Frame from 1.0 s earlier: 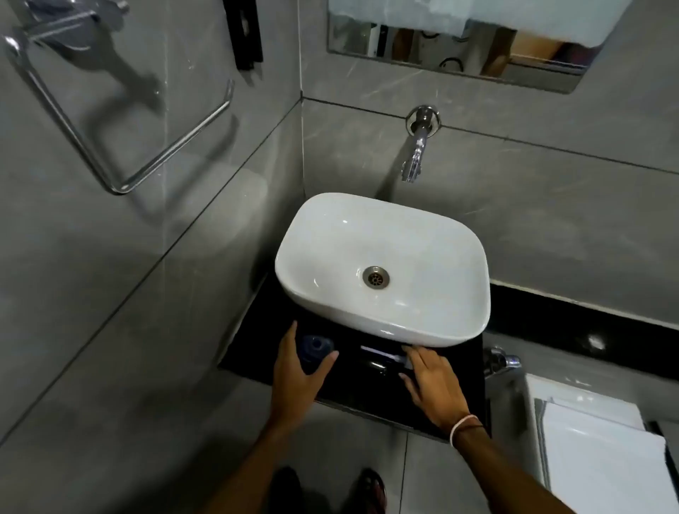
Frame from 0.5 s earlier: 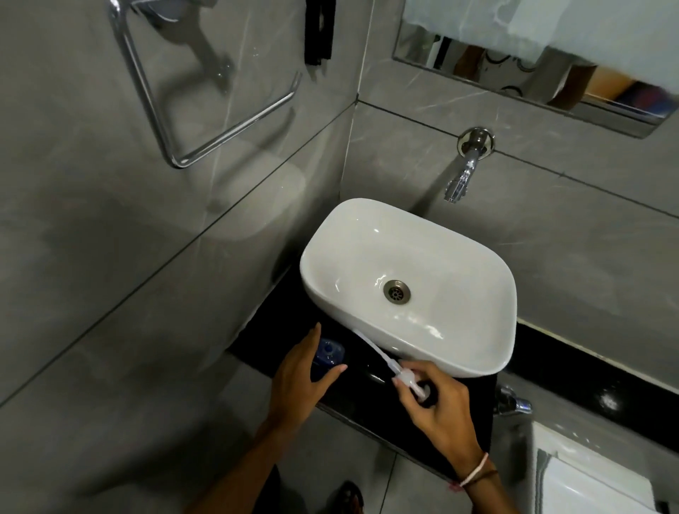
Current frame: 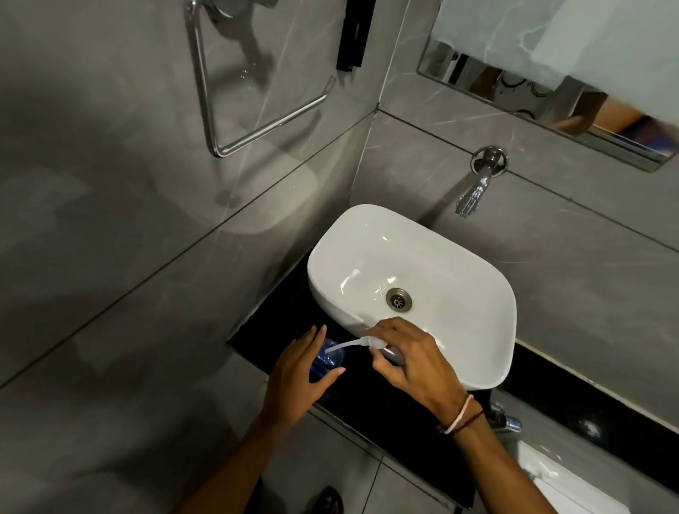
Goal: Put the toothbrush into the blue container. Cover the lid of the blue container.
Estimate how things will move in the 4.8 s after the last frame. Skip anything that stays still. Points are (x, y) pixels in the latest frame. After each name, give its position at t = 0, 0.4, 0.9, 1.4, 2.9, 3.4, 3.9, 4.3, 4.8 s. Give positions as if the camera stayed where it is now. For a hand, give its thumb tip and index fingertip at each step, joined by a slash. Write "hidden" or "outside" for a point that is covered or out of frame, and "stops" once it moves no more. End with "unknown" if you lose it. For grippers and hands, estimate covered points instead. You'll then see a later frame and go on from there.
white pump lid with tube: (369, 342) (352, 342) (332, 347) stops
right hand: (374, 345)/(366, 333) (359, 349)/(347, 332) (335, 353)/(335, 351) (327, 362)/(337, 347) (325, 359)/(333, 339) (317, 359)/(328, 333) (325, 354)/(326, 335) (326, 353)/(324, 338) (329, 349)/(324, 336)

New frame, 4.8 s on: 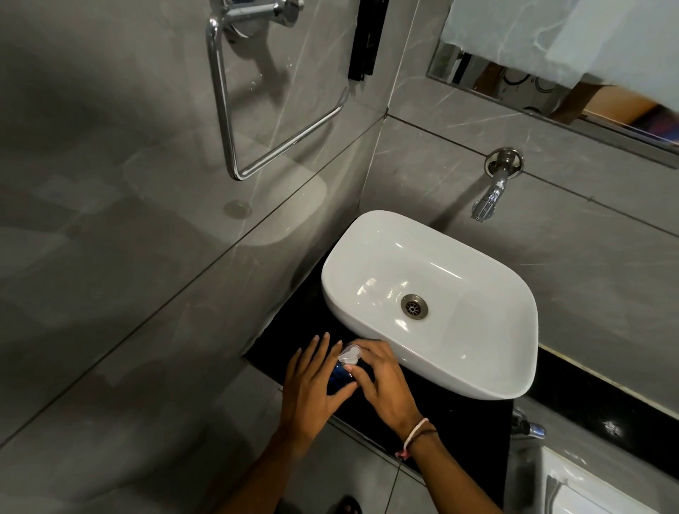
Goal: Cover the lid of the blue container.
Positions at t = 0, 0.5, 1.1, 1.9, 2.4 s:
blue bottle: (341, 373) (340, 374) (341, 376) (347, 370) (297, 339)
white pump lid with tube: (349, 355) (350, 355) (351, 358) (352, 359) (302, 323)
left hand: (355, 384)/(338, 345) (352, 388)/(337, 349) (348, 390)/(335, 351) (360, 386)/(331, 350) (314, 349)/(295, 320)
right hand: (347, 363)/(341, 349) (342, 362)/(345, 349) (341, 363)/(350, 356) (367, 370)/(366, 359) (313, 338)/(318, 331)

